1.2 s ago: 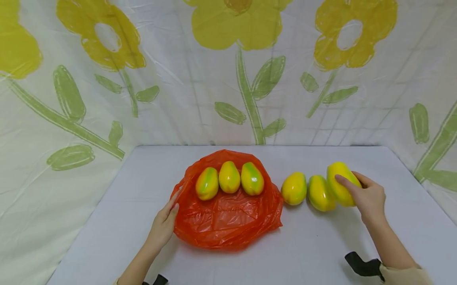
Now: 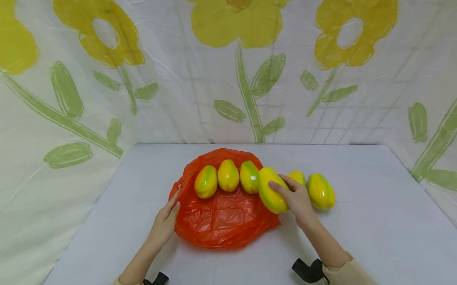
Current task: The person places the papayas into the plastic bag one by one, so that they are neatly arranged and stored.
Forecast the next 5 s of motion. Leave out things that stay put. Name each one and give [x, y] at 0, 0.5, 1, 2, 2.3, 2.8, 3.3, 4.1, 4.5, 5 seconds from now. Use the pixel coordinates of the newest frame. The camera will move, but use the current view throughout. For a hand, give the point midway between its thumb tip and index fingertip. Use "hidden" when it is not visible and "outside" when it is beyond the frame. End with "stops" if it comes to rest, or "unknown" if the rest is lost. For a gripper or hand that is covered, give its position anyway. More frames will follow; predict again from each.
yellow-green papaya: [273, 190] [234, 203] [217, 212] [198, 213] stops
right hand: [272, 179] [230, 191] [212, 200] [200, 200] [195, 201] [208, 201] [218, 201] [244, 196] [252, 197] [264, 191]

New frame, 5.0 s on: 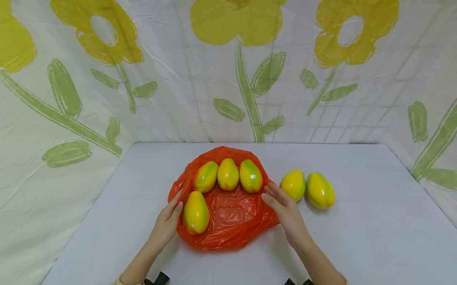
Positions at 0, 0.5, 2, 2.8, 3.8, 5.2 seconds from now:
yellow-green papaya: [320, 191] [320, 191] [319, 190] [322, 188] [285, 190] [244, 207]
right hand: [263, 190] [278, 185] [317, 180] [322, 179] [283, 180] [238, 195]

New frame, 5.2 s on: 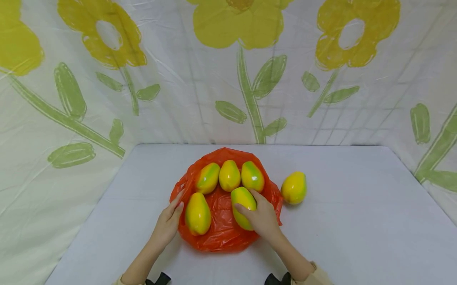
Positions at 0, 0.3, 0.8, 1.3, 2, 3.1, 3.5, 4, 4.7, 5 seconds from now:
yellow-green papaya: [245, 208] [237, 211] [232, 209] stops
right hand: [239, 197] [232, 199] [229, 196] [225, 195] [227, 199] [249, 197] [260, 196] [273, 191] [292, 188] [301, 183]

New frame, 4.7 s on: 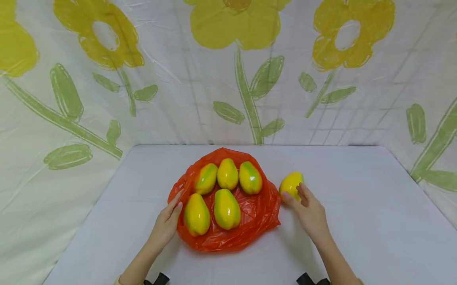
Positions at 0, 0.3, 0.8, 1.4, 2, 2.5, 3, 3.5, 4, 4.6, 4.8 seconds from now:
yellow-green papaya: [292, 188] [292, 188] [292, 188] [292, 189] [292, 189] [295, 189] [294, 186] [287, 185] [274, 190] [253, 205] [250, 208]
right hand: [290, 188] [299, 183] [304, 178] [296, 177] [292, 180] [297, 180] [296, 176] [288, 176] [273, 180] [250, 194] [247, 198]

